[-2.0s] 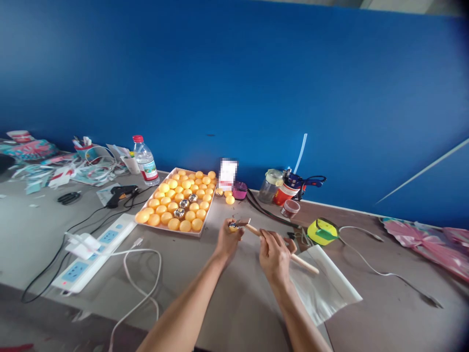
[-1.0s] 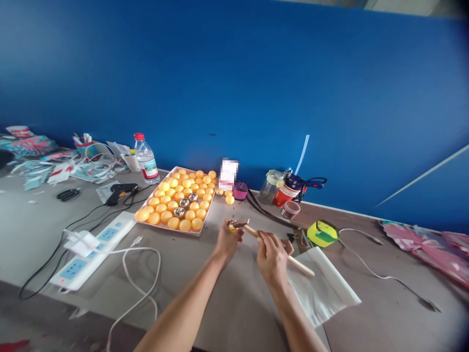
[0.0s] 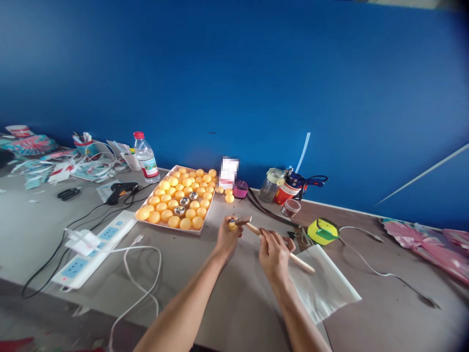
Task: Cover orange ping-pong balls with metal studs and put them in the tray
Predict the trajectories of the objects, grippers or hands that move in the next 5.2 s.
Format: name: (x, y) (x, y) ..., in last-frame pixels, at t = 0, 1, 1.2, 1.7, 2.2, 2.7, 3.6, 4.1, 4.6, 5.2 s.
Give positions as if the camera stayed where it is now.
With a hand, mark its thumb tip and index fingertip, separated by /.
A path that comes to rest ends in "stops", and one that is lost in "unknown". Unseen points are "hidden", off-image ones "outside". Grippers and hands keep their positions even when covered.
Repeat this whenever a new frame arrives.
wooden-handled hammer: (276, 245) (276, 245) (275, 246) (275, 247) (274, 245) (278, 243) (279, 245) (279, 246) (276, 247) (287, 244)
orange ping-pong ball with metal studs: (233, 225) (234, 227) (236, 227) (235, 228) (234, 226) (234, 225) (234, 226) (236, 227) (234, 227) (223, 220)
right hand: (265, 236)/(260, 231) (263, 237)/(258, 231) (263, 237)/(258, 232) (263, 237)/(258, 231) (263, 237)/(258, 231) (267, 237)/(262, 229) (267, 236)/(263, 230) (266, 236)/(261, 231) (264, 237)/(259, 232) (271, 234)/(270, 228)

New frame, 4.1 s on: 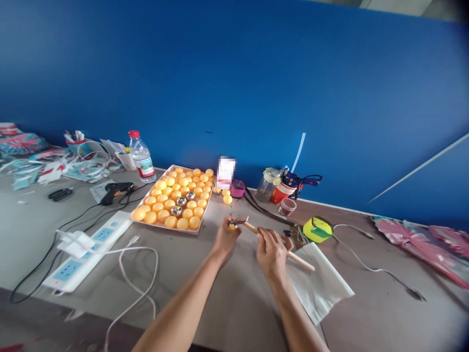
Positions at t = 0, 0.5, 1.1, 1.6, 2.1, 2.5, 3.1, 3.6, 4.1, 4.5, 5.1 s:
orange ping-pong ball with metal studs: (232, 226) (231, 226) (220, 219) (219, 221) (229, 225) (245, 228) (247, 228) (246, 230) (246, 230) (247, 232) (254, 228)
left hand: (239, 229)/(236, 223) (239, 228)/(237, 224) (228, 216)/(224, 215) (226, 215)/(222, 215) (225, 215)/(229, 217) (247, 229)/(245, 216) (243, 224)/(247, 221) (242, 224)/(247, 222) (241, 224)/(246, 223) (240, 225)/(246, 223) (246, 229)/(248, 224)
right hand: (262, 235)/(257, 229) (260, 235)/(255, 230) (267, 232)/(266, 227) (261, 236)/(258, 232) (257, 236)/(252, 232) (247, 239)/(248, 227) (250, 236)/(249, 230) (248, 237)/(248, 229) (247, 238)/(248, 229) (247, 237)/(248, 230) (256, 232)/(251, 232)

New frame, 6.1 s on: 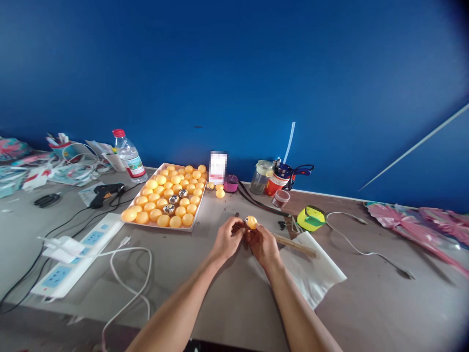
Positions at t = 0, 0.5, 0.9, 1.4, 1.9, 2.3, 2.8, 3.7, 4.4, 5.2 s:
left hand: (244, 229)/(245, 226) (246, 231)/(246, 229) (245, 230)/(244, 227) (246, 230)/(245, 226) (246, 230)/(244, 227) (247, 230)/(243, 221) (247, 231)/(245, 221) (241, 232)/(243, 221) (242, 230)/(242, 221) (230, 221)/(230, 216)

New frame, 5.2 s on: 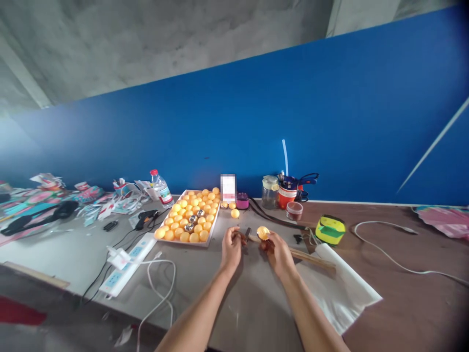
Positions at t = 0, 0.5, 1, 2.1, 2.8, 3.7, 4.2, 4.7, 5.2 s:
orange ping-pong ball with metal studs: (263, 233) (258, 236) hidden (248, 240) (248, 241) (247, 241) (246, 239) (246, 239) (248, 242)
left hand: (239, 234)/(240, 230) (237, 226)/(237, 222) (229, 225)/(229, 224) (252, 248)/(251, 233) (249, 248)/(250, 233) (250, 246)/(249, 233) (248, 241)/(251, 239) (248, 242)/(248, 232) (248, 250)/(251, 235)

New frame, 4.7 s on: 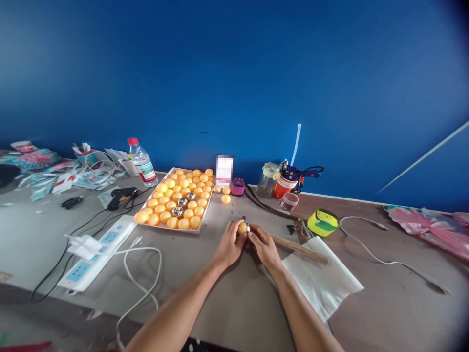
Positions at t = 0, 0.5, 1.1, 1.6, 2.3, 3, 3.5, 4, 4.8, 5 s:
orange ping-pong ball with metal studs: (243, 229) (244, 232) (236, 228) (232, 231) (234, 232) (229, 229) (230, 230) (233, 233) (227, 223) (227, 225)
left hand: (245, 233)/(245, 222) (244, 240)/(249, 225) (242, 229)/(240, 221) (235, 221)/(237, 231) (237, 224)/(240, 233) (227, 219)/(232, 222) (227, 220)/(233, 226) (232, 222)/(237, 229) (225, 217)/(227, 219) (225, 217)/(227, 220)

